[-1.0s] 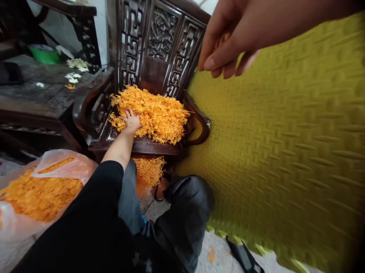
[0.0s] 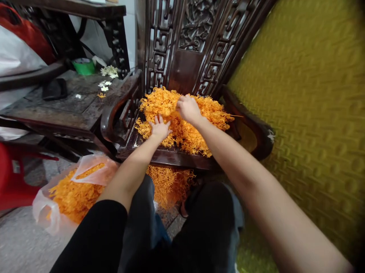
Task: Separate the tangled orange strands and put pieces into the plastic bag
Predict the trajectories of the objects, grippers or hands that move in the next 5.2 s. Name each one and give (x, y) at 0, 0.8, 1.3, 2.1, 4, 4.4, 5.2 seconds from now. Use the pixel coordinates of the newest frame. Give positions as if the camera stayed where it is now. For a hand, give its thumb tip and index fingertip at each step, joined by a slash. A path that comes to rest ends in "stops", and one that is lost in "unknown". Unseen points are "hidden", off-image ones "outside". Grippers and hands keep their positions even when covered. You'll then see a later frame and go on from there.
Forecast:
tangled orange strand sprig: (176, 112) (218, 69) outside (200, 137) (177, 149) (178, 165) (172, 169)
left hand: (171, 130)/(169, 121) (167, 132)/(163, 126) (169, 131)/(166, 126) (194, 135)/(199, 123) (171, 154)/(178, 136) (165, 166)/(164, 164) (167, 165)/(166, 160)
right hand: (178, 108)/(177, 109) (255, 29)/(277, 33) unknown

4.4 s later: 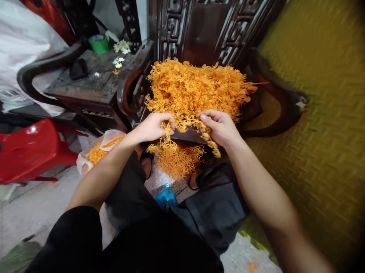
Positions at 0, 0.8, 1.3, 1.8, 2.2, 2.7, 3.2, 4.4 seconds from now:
tangled orange strand sprig: (185, 130) (179, 134) (189, 145) (193, 143) (213, 129) (225, 111) (210, 120) (197, 121)
left hand: (173, 132)/(172, 130) (176, 133)/(175, 129) (188, 133)/(186, 127) (192, 137)/(187, 134) (171, 126)/(175, 131) (184, 131)/(184, 129) (201, 123)/(197, 120) (208, 119)/(197, 119)
right hand: (198, 116)/(197, 116) (203, 139)/(196, 120) (201, 136)/(195, 131) (199, 129)/(198, 128) (233, 109)/(238, 111) (224, 116)/(229, 117) (192, 138)/(193, 132) (190, 129)/(188, 134)

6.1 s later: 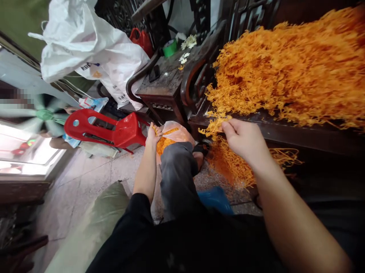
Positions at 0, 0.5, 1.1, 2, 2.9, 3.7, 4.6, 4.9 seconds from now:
tangled orange strand sprig: (216, 126) (221, 130) (231, 133) (292, 113) (293, 114) (272, 123) (258, 130) (282, 113)
left hand: (153, 123)/(154, 130) (160, 133)/(158, 136) (191, 109)/(193, 112) (206, 60)/(208, 61) (192, 45)/(201, 66) (311, 72)/(270, 102) (288, 89)/(250, 114) (303, 87)/(255, 111)
right hand: (223, 124)/(221, 133) (229, 123)/(223, 131) (248, 121)/(248, 136) (290, 108)/(290, 120) (283, 120)/(280, 132) (262, 126)/(263, 140) (312, 82)/(284, 96) (284, 93)/(274, 109)

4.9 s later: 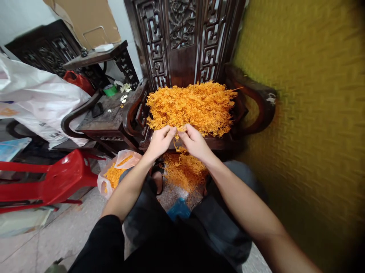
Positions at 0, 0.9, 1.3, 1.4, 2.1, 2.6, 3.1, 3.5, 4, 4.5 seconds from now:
tangled orange strand sprig: (180, 140) (160, 157) (151, 156) (145, 159) (129, 169) (131, 168) (127, 156) (144, 143) (164, 140) (181, 143)
left hand: (179, 128)/(169, 139) (157, 116)/(158, 131) (137, 128)/(141, 138) (132, 137)/(135, 145) (113, 164)/(116, 168) (119, 172)/(117, 168) (125, 153)/(126, 151) (141, 141)/(140, 134) (162, 122)/(157, 131) (177, 126)/(164, 135)
right hand: (176, 129)/(178, 136) (195, 112)/(195, 116) (135, 139)/(137, 141) (125, 146)/(129, 149) (111, 167)/(115, 172) (107, 157)/(116, 167) (112, 143)/(125, 155) (140, 141)/(142, 135) (162, 132)/(161, 132) (182, 134)/(180, 135)

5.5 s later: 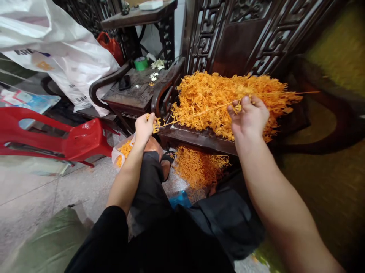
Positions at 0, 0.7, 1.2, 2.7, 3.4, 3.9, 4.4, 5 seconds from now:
tangled orange strand sprig: (197, 114) (215, 126) (231, 138) (210, 133) (207, 135) (221, 152) (244, 129) (216, 155)
small orange strand piece: hidden hidden hidden hidden hidden (185, 107) (189, 127) hidden
left hand: (154, 112)/(155, 120) (156, 140)/(153, 141) (142, 145)/(136, 143) (195, 123)/(200, 118) (208, 130)/(202, 124) (185, 107)/(183, 109) (199, 111)/(188, 127) (218, 131)/(218, 134)

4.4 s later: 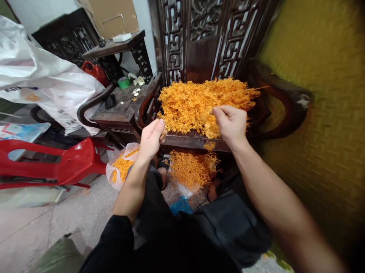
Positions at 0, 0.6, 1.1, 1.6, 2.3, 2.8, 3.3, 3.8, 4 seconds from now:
tangled orange strand sprig: (211, 127) (190, 154) (209, 153) (209, 146) (202, 167) (202, 171) (192, 157) (187, 154) (182, 148)
left hand: (166, 119)/(164, 133) (188, 133)/(190, 135) (131, 149)/(124, 155) (135, 149)/(129, 151) (188, 132)/(187, 131) unknown
right hand: (208, 109)/(210, 120) (190, 126)/(192, 134) (194, 133)/(196, 139) (211, 113)/(199, 129) (183, 141)/(189, 150) (181, 151)/(190, 157) (183, 129)/(187, 135) (179, 130)/(178, 134) (176, 130)/(174, 134)

